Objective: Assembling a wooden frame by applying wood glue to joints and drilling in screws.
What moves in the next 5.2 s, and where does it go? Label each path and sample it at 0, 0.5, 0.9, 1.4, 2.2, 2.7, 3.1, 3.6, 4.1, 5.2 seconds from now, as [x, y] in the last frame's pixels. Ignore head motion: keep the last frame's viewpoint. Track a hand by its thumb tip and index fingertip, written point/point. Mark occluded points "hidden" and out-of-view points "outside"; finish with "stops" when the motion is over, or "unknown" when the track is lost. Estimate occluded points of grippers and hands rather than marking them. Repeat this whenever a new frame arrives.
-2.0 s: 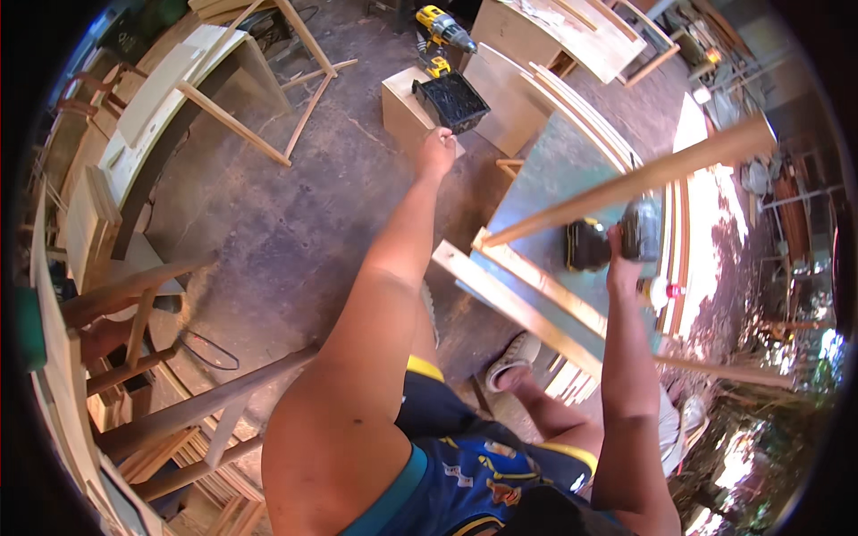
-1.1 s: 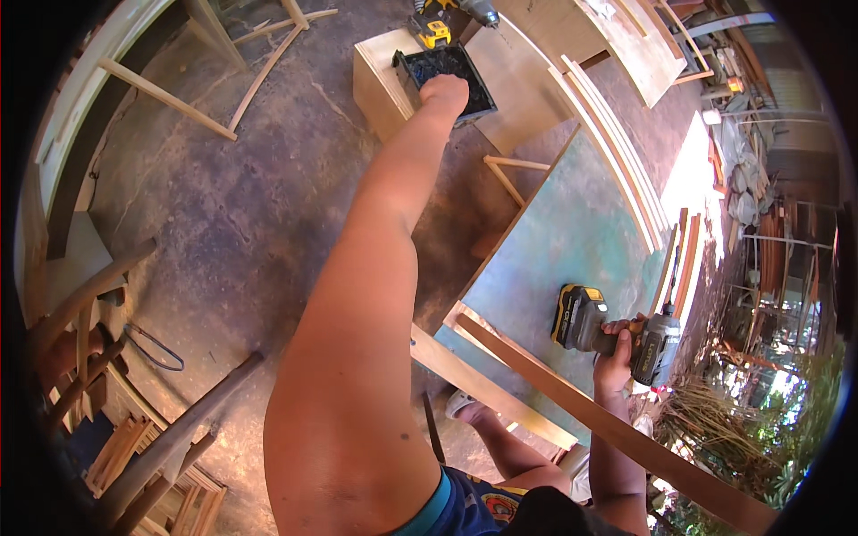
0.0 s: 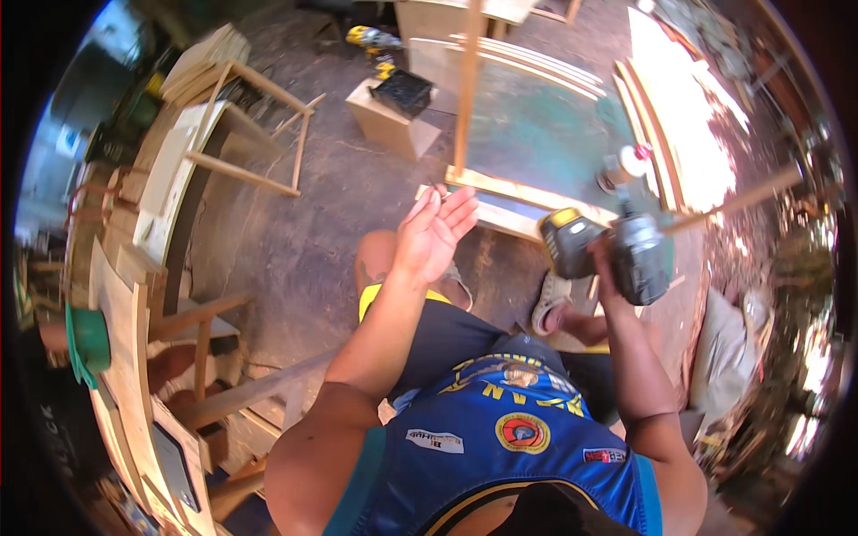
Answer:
grey and black cordless impact driver: [622, 253] [634, 364] [657, 376] [713, 362] [701, 261] [696, 259] [690, 257] [689, 260] [685, 263] [706, 266]
flat wooden slat: [503, 220] [503, 220] [503, 220] [503, 220] [503, 220] [551, 238] [544, 235] [543, 235] stops
small black screw: [444, 196] [602, 244] [619, 245] [645, 270] [635, 261] [633, 265] [652, 272] [648, 271] [645, 272] hidden
left hand: [433, 195]/[444, 191] [587, 228]/[603, 236] [614, 243]/[623, 248] [642, 270]/[643, 267] [633, 261]/[633, 257] [626, 270]/[631, 257] [608, 274]/[627, 261] [608, 273]/[624, 257] [607, 273]/[622, 259] [596, 272]/[612, 252]
right hand: [592, 249]/[608, 229] [593, 345]/[615, 312] [609, 362]/[639, 334] [679, 366]/[692, 341] [681, 277]/[684, 286] [678, 280]/[682, 287] [674, 278]/[678, 285] [674, 285]/[677, 291] [669, 286]/[674, 294] [692, 291]/[691, 281]

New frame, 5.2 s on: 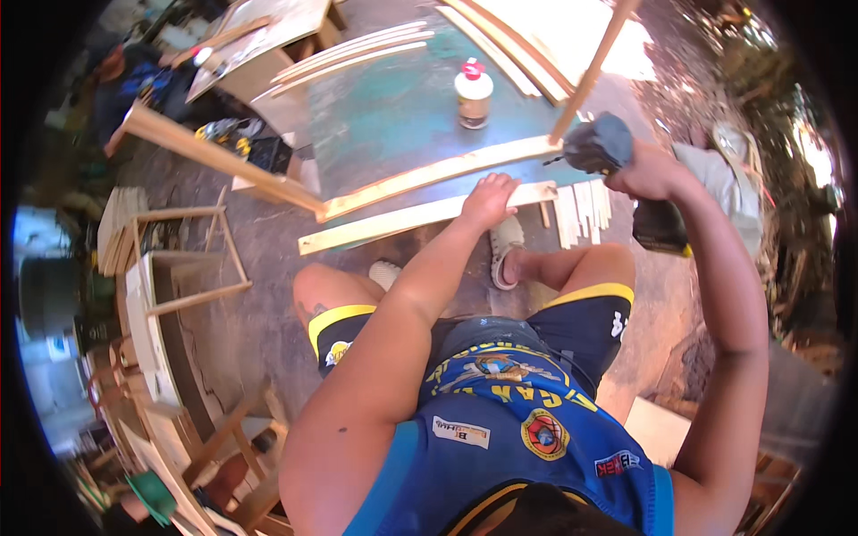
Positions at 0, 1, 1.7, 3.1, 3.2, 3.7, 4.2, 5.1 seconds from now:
grey and black cordless impact driver: [603, 150] [393, 101] stops
flat wooden slat: [426, 214] [337, 296] [162, 94] outside outside outside outside outside
left hand: [514, 212]/[519, 183] [385, 295]/[376, 264] [137, 244]/[106, 231] [167, 91]/[174, 74] [166, 92]/[173, 76] [115, 109]/[136, 83] [107, 117]/[128, 101] [113, 117]/[132, 102]
right hand: [612, 184]/[609, 170] [407, 129]/[419, 110] [482, 68]/[484, 26] outside outside outside outside outside

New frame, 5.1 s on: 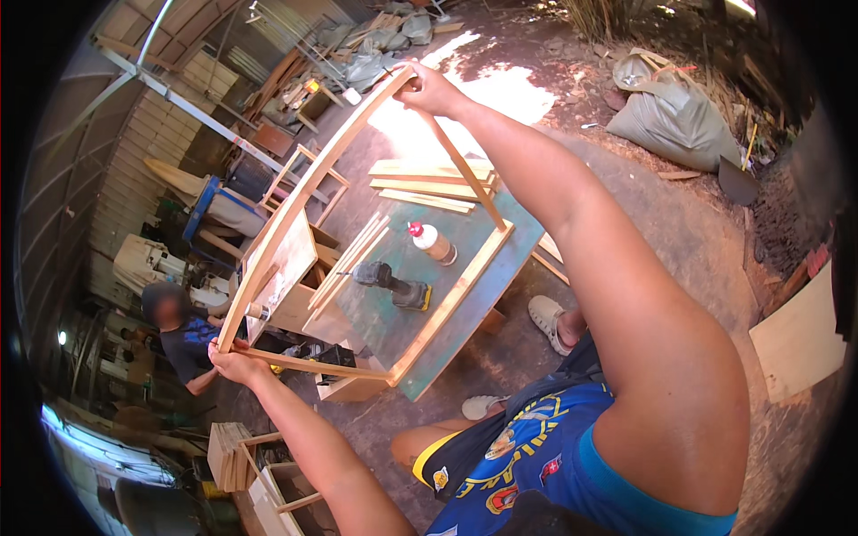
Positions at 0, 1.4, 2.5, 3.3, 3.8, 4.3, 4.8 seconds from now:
grey and black cordless impact driver: [391, 283] [391, 283] [391, 283] [376, 283] [143, 292] [136, 307] [139, 295]
flat wooden slat: [298, 197] [301, 196] [285, 223] [255, 272] [251, 270] [245, 284] [244, 288]
U-shaped wooden frame: [452, 301] [452, 300] [374, 353] [330, 388] [335, 393] [325, 394] [321, 393]
right hand: [391, 97]/[393, 70] [395, 106]/[395, 74] [420, 286]/[416, 262] [396, 289]/[378, 271] [167, 286]/[166, 273] [154, 299]/[159, 287] [155, 289]/[168, 282]

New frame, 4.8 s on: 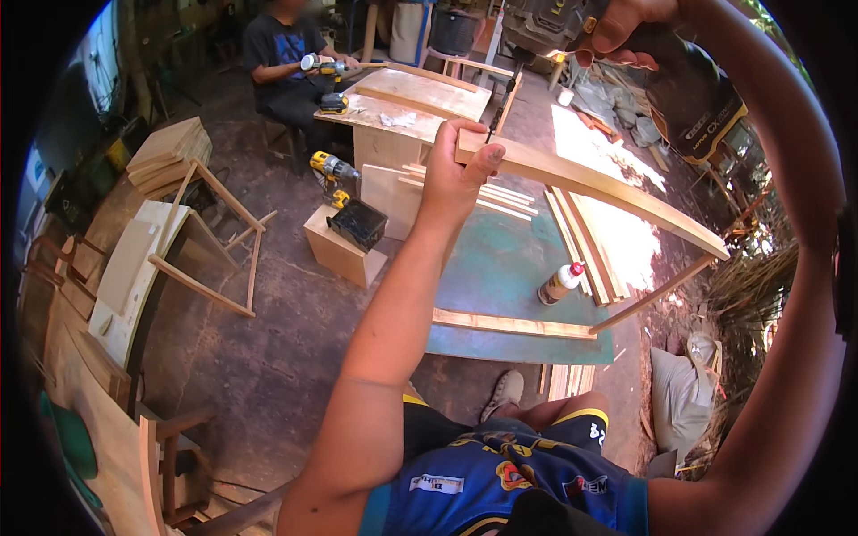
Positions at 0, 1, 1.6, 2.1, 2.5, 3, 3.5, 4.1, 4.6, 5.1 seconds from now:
grey and black cordless impact driver: [617, 33] [654, 78] [644, 85] [643, 92] [645, 94] [598, 35] [593, 30] [588, 33] [579, 36] [590, 30]
flat wooden slat: [606, 189] [604, 184] [595, 181] [596, 177] [592, 175] [578, 164] [572, 163] [578, 171] [566, 168] [573, 170]
U-shaped wooden frame: [509, 324] [508, 326] [508, 324] [509, 326] [507, 325] [487, 328] [484, 317] stops
left hand: [502, 145]/[482, 131] [504, 139]/[484, 131] [502, 137]/[482, 123] [500, 158]/[486, 163] [495, 153]/[482, 155] [510, 155]/[507, 154] [507, 161]/[513, 157] [495, 161]/[499, 163] [496, 164]/[500, 169] [502, 164]/[505, 164]
right hand: [603, 52]/[592, 63] [592, 55]/[600, 62] [592, 57]/[592, 65] [595, 55]/[593, 64] [603, 51]/[603, 56] [601, 25]/[604, 35] [616, 37]/[615, 48] [605, 50]/[607, 51] [604, 52]/[609, 54] [613, 47]/[611, 49]

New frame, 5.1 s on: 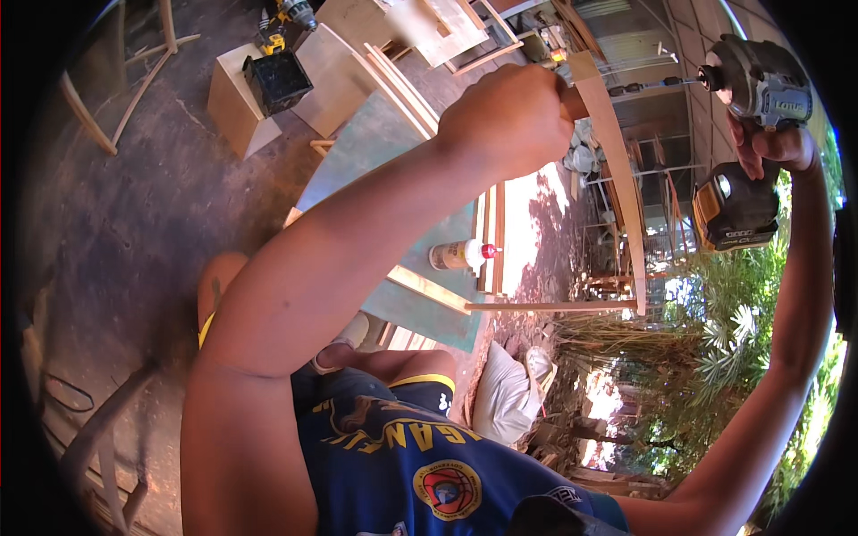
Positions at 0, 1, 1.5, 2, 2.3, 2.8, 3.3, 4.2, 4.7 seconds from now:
grey and black cordless impact driver: [759, 118] [749, 313] [496, 389] [477, 374] [479, 373] [459, 340] [423, 241] [447, 288] [447, 288]
flat wooden slat: [623, 181] [611, 214] [649, 203] [722, 307] [753, 392] hidden hidden hidden hidden
U-shaped wooden frame: [413, 281] [409, 300] [422, 336] [477, 483] outside outside outside [303, 513] [346, 517]
left hand: [552, 111]/[543, 113] [468, 168]/[450, 162] [519, 139]/[485, 136] [691, 363]/[647, 360] outside unknown
right hand: [762, 147]/[736, 132] [714, 340]/[714, 299] [481, 389]/[490, 374] [460, 365]/[465, 362] [463, 365]/[468, 361] [444, 331]/[449, 326] [410, 237]/[422, 227] [377, 361]/[372, 327] [241, 454]/[256, 443]

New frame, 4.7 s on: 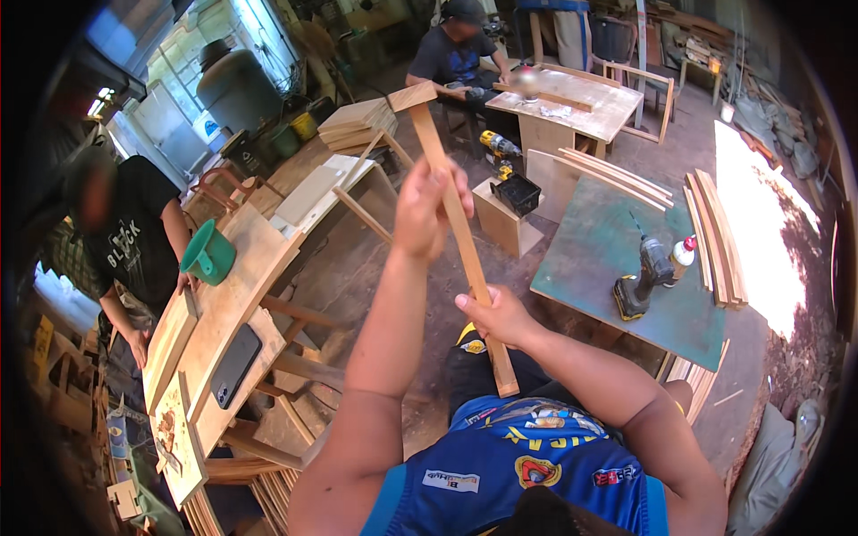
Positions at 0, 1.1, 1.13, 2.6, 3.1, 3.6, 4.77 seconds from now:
flat wooden slat: [412, 96] [439, 99] [439, 95] hidden hidden hidden hidden
U-shaped wooden frame: [499, 362] [516, 320] [516, 320] [506, 307] [496, 304] [497, 295] [540, 289]
left hand: [439, 168]/[449, 173] [406, 78]/[459, 86] [409, 75]/[463, 84] [429, 52]/[493, 56] unknown
right hand: [459, 299]/[473, 313] [437, 219]/[456, 237] [434, 215]/[456, 231] [481, 288]/[497, 295] [517, 348]/[517, 354] [545, 295]/[549, 305] [785, 248]/[755, 256]

